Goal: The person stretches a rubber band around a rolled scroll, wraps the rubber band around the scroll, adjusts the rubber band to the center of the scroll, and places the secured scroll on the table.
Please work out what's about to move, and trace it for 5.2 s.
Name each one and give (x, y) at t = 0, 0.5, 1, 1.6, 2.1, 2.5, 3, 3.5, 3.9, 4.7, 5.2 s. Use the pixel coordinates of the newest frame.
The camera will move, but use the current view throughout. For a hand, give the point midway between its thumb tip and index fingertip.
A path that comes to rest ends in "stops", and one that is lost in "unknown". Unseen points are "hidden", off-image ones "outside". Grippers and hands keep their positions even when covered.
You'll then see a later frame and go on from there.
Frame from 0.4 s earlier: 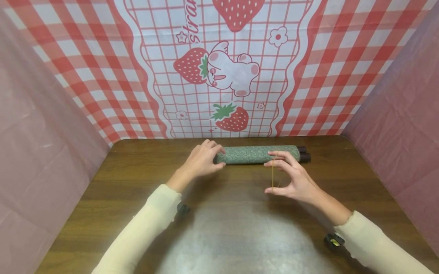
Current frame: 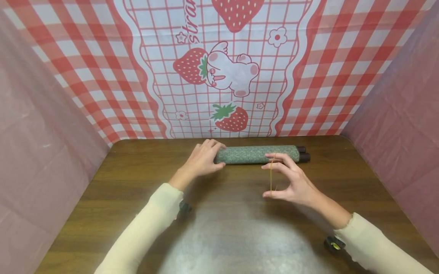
green patterned rolled scroll: (257, 155) (257, 155) (257, 155) (257, 155) (257, 154) (257, 154) (257, 156) (255, 157) (250, 158) (246, 157) (243, 155)
left hand: (229, 156) (231, 155) (232, 155) (232, 156) (233, 154) (233, 155) (234, 159) (232, 160) (225, 159) (221, 157) (218, 156)

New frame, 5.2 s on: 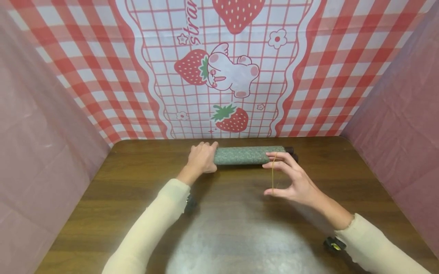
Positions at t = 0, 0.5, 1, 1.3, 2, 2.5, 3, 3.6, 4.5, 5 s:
green patterned rolled scroll: (244, 155) (240, 153) (234, 155) (233, 154) (228, 153) (224, 155) (219, 157) (216, 157) (213, 160) (210, 161)
yellow rubber band: (273, 174) (274, 172) (276, 170) (277, 170) (279, 167) (282, 166) (284, 165) (288, 163) stops
left hand: (218, 156) (214, 154) (209, 155) (207, 155) (201, 154) (197, 156) (192, 157) (189, 159) (185, 162) (182, 163)
right hand: (268, 179) (268, 178) (271, 175) (270, 175) (273, 172) (276, 171) (277, 170) (282, 165) (286, 162) (284, 162)

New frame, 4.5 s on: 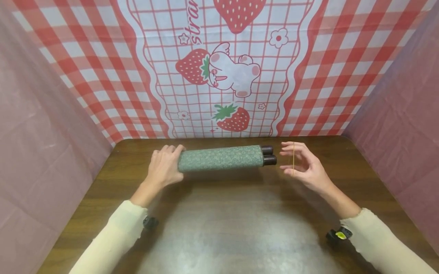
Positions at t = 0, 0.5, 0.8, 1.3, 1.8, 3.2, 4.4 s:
green patterned rolled scroll: (214, 159) (212, 160) (213, 161) (214, 162) (216, 163) (224, 168) (225, 181)
yellow rubber band: (294, 160) (292, 160) (290, 161) (289, 161) (288, 160) (278, 162) (278, 171)
left hand: (187, 161) (184, 162) (184, 162) (185, 163) (187, 164) (193, 166) (196, 173)
right hand: (287, 161) (285, 161) (283, 162) (283, 161) (282, 162) (272, 164) (271, 163)

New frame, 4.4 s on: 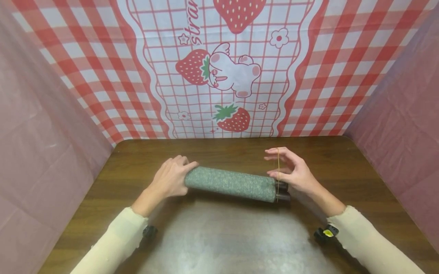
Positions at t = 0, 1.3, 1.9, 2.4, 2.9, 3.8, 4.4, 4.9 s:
green patterned rolled scroll: (225, 182) (224, 187) (223, 183) (221, 176) (220, 171) (216, 164) (216, 162) (215, 158)
yellow rubber band: (279, 172) (274, 176) (272, 176) (272, 172) (270, 166) (265, 160) (264, 166) (266, 163)
left hand: (196, 174) (197, 176) (195, 174) (194, 173) (191, 172) (189, 169) stops
right hand: (272, 164) (270, 150) (269, 157) (268, 160) (267, 166) (266, 173) (258, 179) (257, 181)

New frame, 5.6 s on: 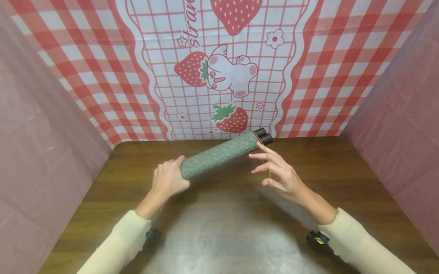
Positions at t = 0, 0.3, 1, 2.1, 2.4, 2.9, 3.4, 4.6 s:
green patterned rolled scroll: (215, 158) (215, 157) (215, 152) (213, 147) (213, 147) (213, 147) (213, 149) (211, 151)
yellow rubber band: (268, 159) (268, 160) (269, 157) (274, 143) (274, 140) (271, 132) (267, 127) (262, 127)
right hand: (261, 178) (264, 181) (266, 179) (282, 153) (285, 149) (290, 147) (297, 140) (293, 133)

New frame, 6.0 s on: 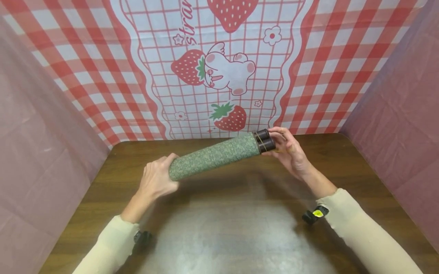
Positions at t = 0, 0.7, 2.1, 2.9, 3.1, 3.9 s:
green patterned rolled scroll: (209, 158) (208, 161) (212, 171) (212, 172) stops
yellow rubber band: (263, 142) (263, 154) (268, 166) (265, 167) stops
right hand: (282, 135) (273, 145) (267, 148) (270, 149) (269, 150) (266, 156)

